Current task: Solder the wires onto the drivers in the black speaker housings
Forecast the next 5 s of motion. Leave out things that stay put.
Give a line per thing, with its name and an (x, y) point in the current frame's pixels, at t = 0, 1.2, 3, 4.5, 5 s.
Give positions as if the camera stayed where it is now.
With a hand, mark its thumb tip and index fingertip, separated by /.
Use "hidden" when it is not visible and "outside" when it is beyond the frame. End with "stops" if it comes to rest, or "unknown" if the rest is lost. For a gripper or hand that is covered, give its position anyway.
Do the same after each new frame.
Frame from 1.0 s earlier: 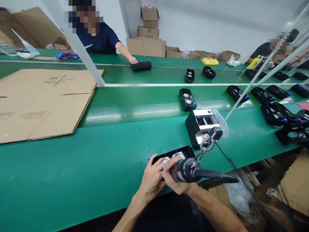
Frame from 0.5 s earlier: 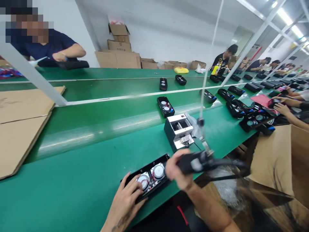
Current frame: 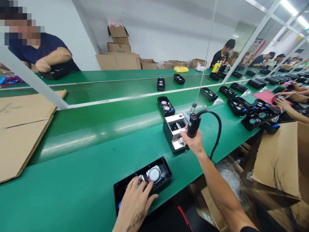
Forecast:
black corded electric screwdriver: hidden (178, 168) (195, 139) (177, 197) (205, 152)
left hand: (151, 190)/(152, 184) (154, 188)/(153, 188) (154, 187)/(154, 187) (154, 189)/(156, 192) (155, 183)/(156, 182)

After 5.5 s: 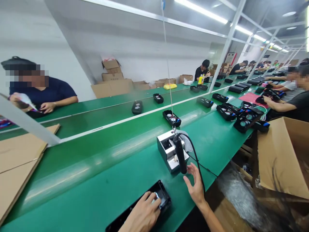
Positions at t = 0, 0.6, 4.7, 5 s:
black speaker housing with two drivers: (141, 213) (109, 155) stops
black speaker housing with two drivers: hidden hidden outside (139, 231)
left hand: (159, 209)/(157, 214) (156, 156)/(159, 153) outside outside/(127, 227)
right hand: (185, 176)/(191, 164) (188, 177)/(190, 169) outside/(158, 198) (181, 223)/(165, 193)

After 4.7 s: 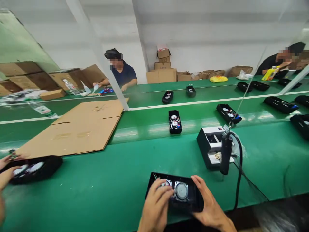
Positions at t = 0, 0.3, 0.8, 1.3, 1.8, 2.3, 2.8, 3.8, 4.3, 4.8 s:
black corded electric screwdriver: (225, 153) (225, 153) (225, 153) (225, 153) (225, 153) (225, 153) (225, 153) (225, 153) (244, 163) (233, 140)
black speaker housing with two drivers: (174, 192) (185, 191) (189, 189) (187, 189) (185, 189) (186, 192) (186, 184) (182, 181) (183, 178) (183, 176)
left hand: (165, 197)/(174, 191) (162, 182)/(168, 182) (176, 184)/(182, 183) (171, 200)/(176, 196) (167, 191)/(175, 192) (172, 204)/(175, 201) (176, 200)/(177, 194) (173, 196)/(172, 189) unknown
right hand: (194, 208)/(192, 177) (211, 209)/(200, 176) (184, 189)/(180, 181) (189, 200)/(185, 207) (187, 182)/(184, 183) (188, 205)/(181, 208) (184, 198)/(175, 191) (193, 172)/(194, 161) (232, 156)/(234, 157) (219, 144)/(224, 145)

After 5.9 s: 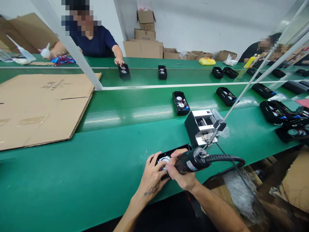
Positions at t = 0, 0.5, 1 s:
left hand: (166, 174)/(170, 170) (165, 172)/(171, 167) (160, 174)/(162, 175)

